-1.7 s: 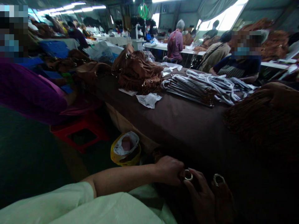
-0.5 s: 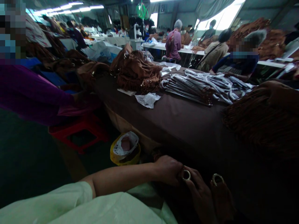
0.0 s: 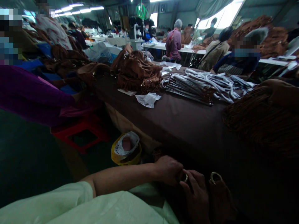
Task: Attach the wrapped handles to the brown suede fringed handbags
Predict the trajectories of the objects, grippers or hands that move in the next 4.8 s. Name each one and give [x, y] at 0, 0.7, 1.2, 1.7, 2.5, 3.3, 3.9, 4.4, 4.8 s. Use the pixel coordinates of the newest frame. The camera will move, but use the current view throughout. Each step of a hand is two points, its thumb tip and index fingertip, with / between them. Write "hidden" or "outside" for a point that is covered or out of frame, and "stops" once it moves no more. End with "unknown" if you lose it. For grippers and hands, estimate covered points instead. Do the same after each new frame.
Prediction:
brown suede fringed handbag: [196, 200] [196, 200] [197, 200] [197, 200] [195, 200] [195, 194] [196, 193] [194, 199] [193, 201]
left hand: [181, 184]/[177, 175] [180, 184]/[177, 178] [181, 184]/[177, 175] [181, 181]/[177, 173] [178, 187]/[176, 178] [180, 179]/[177, 171] [180, 175]/[176, 171] [178, 178]/[175, 171] [175, 181]/[175, 175]
right hand: [183, 180]/[183, 172] [184, 180]/[182, 172] [182, 180]/[188, 170] [183, 180]/[188, 171] [183, 179]/[182, 172] [181, 172]/[180, 166] [183, 169]/[181, 164] [182, 174]/[181, 182] [182, 185]/[181, 182]

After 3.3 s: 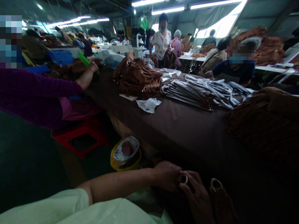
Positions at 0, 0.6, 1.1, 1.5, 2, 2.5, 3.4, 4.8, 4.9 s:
brown suede fringed handbag: [196, 204] [198, 203] [196, 210] [194, 212] [194, 207] [193, 205] [192, 209] stops
left hand: [181, 188]/[178, 179] [181, 183]/[177, 179] [178, 187]/[175, 179] [176, 190]/[176, 183] [179, 189]/[177, 180] [180, 186]/[176, 177] [173, 187]/[171, 183] [183, 190]/[179, 179] [180, 196]/[174, 189]
right hand: [182, 180]/[180, 174] [183, 177]/[182, 171] [182, 182]/[182, 192] [183, 194]/[182, 191] [182, 180]/[180, 186] [181, 177]/[180, 185] unknown

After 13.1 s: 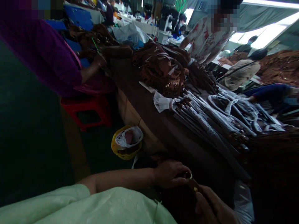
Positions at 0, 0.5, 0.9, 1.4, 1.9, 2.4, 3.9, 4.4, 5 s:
white-wrapped brown handle: [241, 208] [234, 210] [227, 209] [220, 204] [218, 201] [218, 197] [194, 211] [192, 211] [192, 215]
left hand: [188, 184]/[192, 174] [185, 182]/[188, 175] [185, 181]/[189, 175] [186, 182]/[189, 176] [185, 182]/[189, 175] [185, 183]/[188, 175] [183, 191]/[186, 174] [183, 192]/[184, 177] [181, 196]/[183, 179]
right hand: [195, 193]/[191, 188] [187, 191]/[189, 203] [186, 186]/[188, 201] [186, 185]/[186, 198] [186, 186]/[186, 198] [184, 186]/[183, 196] [183, 182]/[186, 196] [183, 183]/[183, 194] [180, 184]/[180, 193]

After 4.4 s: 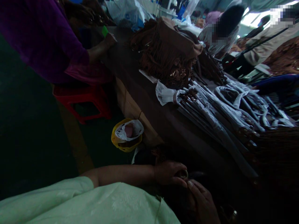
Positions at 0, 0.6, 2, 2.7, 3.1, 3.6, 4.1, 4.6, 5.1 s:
brown suede fringed handbag: [182, 200] [181, 202] [181, 205] [180, 205] [180, 205] [180, 209] [182, 207] [182, 209] [182, 210]
white-wrapped brown handle: [197, 210] [196, 214] outside outside outside outside outside outside outside
left hand: [187, 190]/[188, 174] [185, 194]/[187, 175] [182, 185]/[187, 181] [182, 185]/[188, 182] [186, 192]/[188, 180] [182, 205]/[185, 191] [188, 192]/[181, 184] [184, 195]/[180, 186] [185, 195]/[181, 186]
right hand: [188, 182]/[187, 192] [185, 182]/[183, 190] [184, 189]/[182, 198] [186, 186]/[184, 199] [188, 184]/[189, 199] [186, 191]/[188, 206] [190, 187]/[189, 201] [188, 190]/[191, 203] [189, 190]/[191, 196]

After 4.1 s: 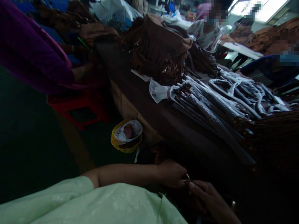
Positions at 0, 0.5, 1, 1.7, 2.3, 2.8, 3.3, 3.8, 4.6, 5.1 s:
brown suede fringed handbag: [183, 200] [183, 202] [184, 203] [194, 205] [210, 217] [209, 214] [214, 215] [220, 218] [213, 217] [211, 218]
white-wrapped brown handle: [200, 219] [200, 223] outside [214, 188] [226, 182] [214, 173] [236, 184] [204, 156] [197, 163] [196, 163]
left hand: [188, 185]/[182, 179] [185, 188]/[181, 180] [185, 188]/[181, 181] [194, 199]/[199, 163] [188, 162]/[183, 169] [209, 158]/[207, 161] [233, 186]/[207, 173] outside/[276, 213] outside/[247, 217] [262, 220]/[242, 211]
right hand: [189, 180]/[190, 194] [188, 183]/[192, 195] [189, 183]/[191, 189] [214, 189]/[207, 174] [271, 205]/[261, 185] [237, 196]/[228, 191] [274, 212]/[259, 193] outside/[292, 209] [238, 211]/[239, 202] [236, 210]/[236, 201]

